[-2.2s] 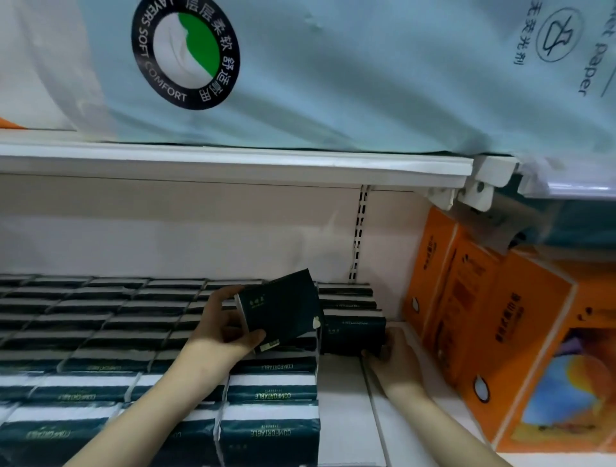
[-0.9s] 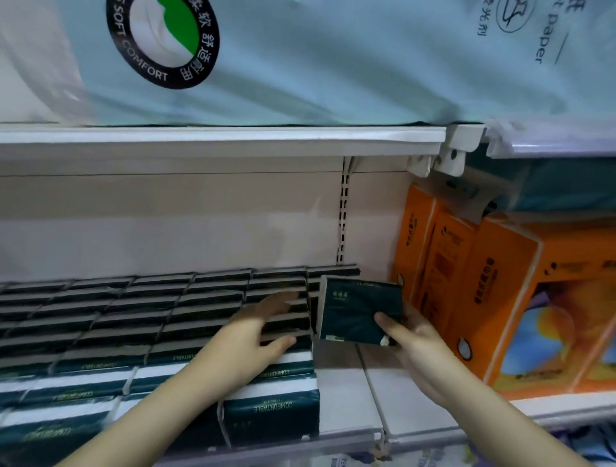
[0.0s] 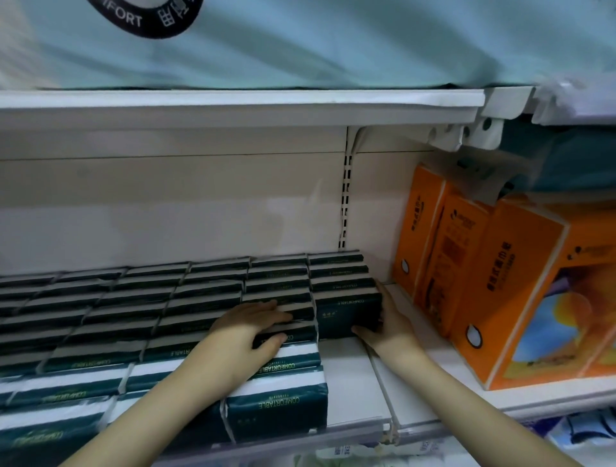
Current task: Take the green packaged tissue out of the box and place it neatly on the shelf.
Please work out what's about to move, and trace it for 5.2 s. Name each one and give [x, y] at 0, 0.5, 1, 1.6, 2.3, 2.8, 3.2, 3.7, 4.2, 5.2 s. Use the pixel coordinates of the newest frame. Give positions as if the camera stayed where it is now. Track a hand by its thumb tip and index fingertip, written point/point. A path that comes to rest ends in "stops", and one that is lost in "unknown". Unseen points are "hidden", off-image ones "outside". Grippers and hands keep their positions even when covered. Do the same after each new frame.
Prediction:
left hand: [291, 333]/[298, 308] [287, 331]/[298, 305] [293, 285]/[300, 248] [411, 372]/[363, 302] unknown
right hand: [349, 325]/[366, 279] [347, 323]/[358, 295] [380, 277]/[376, 251] [510, 331]/[475, 294] outside outside outside outside outside outside

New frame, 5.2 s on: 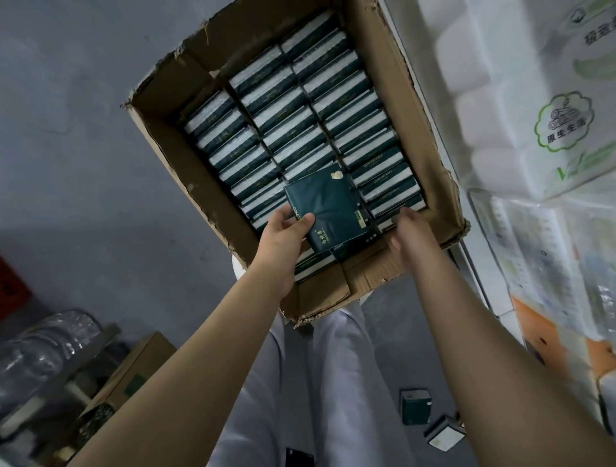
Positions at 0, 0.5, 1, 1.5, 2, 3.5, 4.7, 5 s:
green tissue pack: [327, 207] [328, 200] [317, 172] hidden hidden hidden hidden hidden
green tissue pack: [399, 211] [400, 207] [405, 192] hidden hidden hidden hidden hidden
left hand: [311, 221]/[305, 208] [312, 209]/[307, 200] [295, 184]/[271, 166] unknown
right hand: [395, 219]/[401, 206] [381, 212]/[388, 206] [419, 191]/[408, 186] unknown

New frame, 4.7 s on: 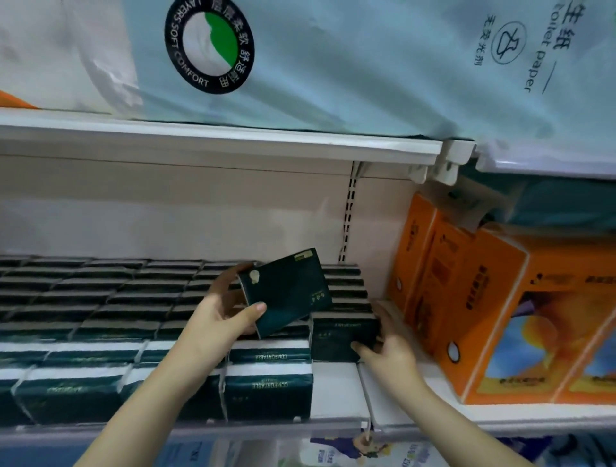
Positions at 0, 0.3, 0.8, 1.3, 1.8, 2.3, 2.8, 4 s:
green tissue pack: [286, 291] [312, 290] [373, 318] [350, 351] [347, 348] [347, 349] [361, 327] [347, 354]
green tissue pack: [345, 337] [347, 339] [335, 323] stops
left hand: [261, 306]/[256, 266] [288, 302]/[284, 261] [302, 312]/[311, 274] [292, 338]/[301, 316] [291, 338]/[303, 316] [294, 341]/[309, 320] [353, 333]/[363, 276] [321, 329]/[328, 326]
right hand: [351, 344]/[366, 304] [364, 323]/[379, 286] [389, 326]/[399, 291] [359, 357]/[373, 322] [349, 359]/[368, 323] [368, 359]/[377, 337] [374, 333]/[378, 303] [359, 357]/[369, 322]

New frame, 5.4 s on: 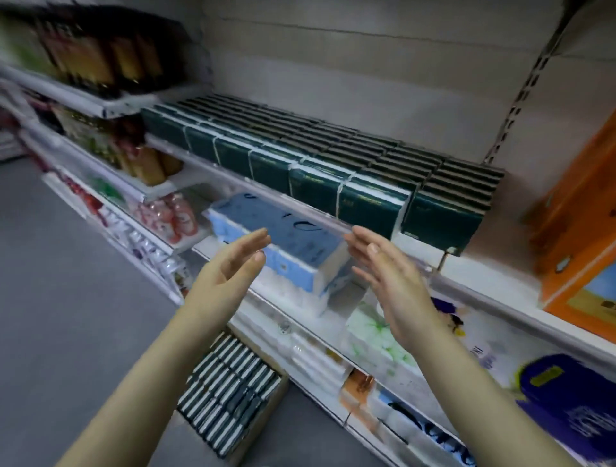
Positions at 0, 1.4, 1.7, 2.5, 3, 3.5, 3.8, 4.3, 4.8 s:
green tissue pack: hidden [248, 372] [264, 381] [228, 372] [224, 384] [228, 387] [224, 380] [181, 326] [143, 251]
green tissue pack: hidden [242, 365] [242, 365] [242, 365] [260, 383] [261, 384] [256, 372] [214, 312] [184, 244]
left hand: [261, 252]/[270, 228] [211, 383]/[215, 377] [222, 390]/[226, 384] [222, 379]/[219, 377] [216, 390]/[214, 391] [220, 392]/[219, 394] [217, 386]/[214, 387] [183, 335]/[176, 329] [142, 262]/[114, 251]
right hand: [366, 246]/[351, 228] [247, 368]/[254, 376] [258, 376]/[262, 386] [247, 368]/[233, 380] [261, 379]/[263, 385] [256, 381]/[259, 387] [254, 378]/[254, 374] [218, 314]/[230, 303] [190, 246]/[197, 233]

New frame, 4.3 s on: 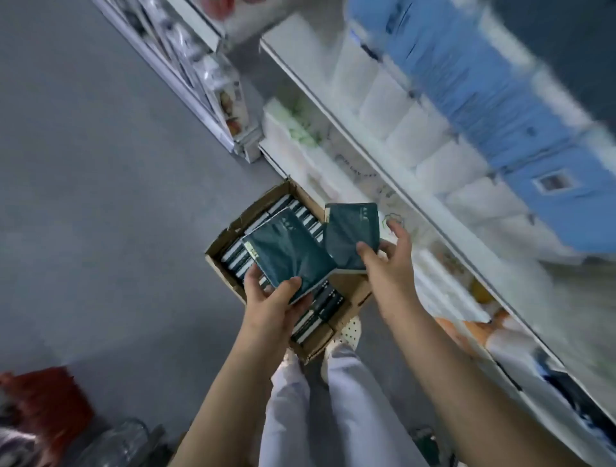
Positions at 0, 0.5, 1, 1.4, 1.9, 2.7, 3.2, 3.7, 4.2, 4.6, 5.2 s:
green tissue pack: [287, 254] [317, 148] hidden hidden hidden hidden hidden outside outside outside outside

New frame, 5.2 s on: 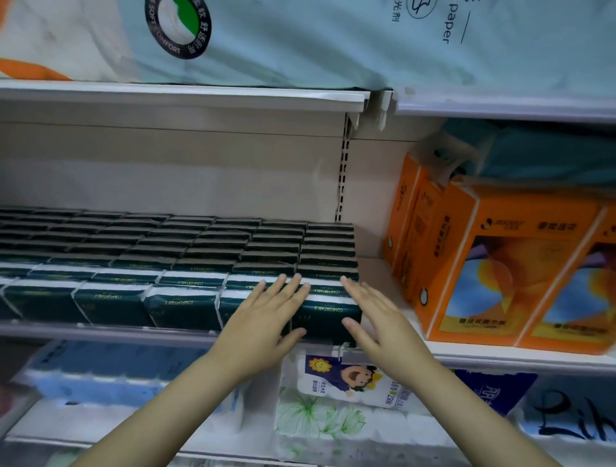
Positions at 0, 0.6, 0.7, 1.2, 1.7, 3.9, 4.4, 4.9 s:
left hand: [305, 328]/[307, 281] [188, 374]/[177, 331] [150, 393]/[140, 352] outside outside unknown
right hand: [340, 317]/[339, 278] [244, 346]/[231, 315] [213, 366]/[199, 339] outside outside unknown

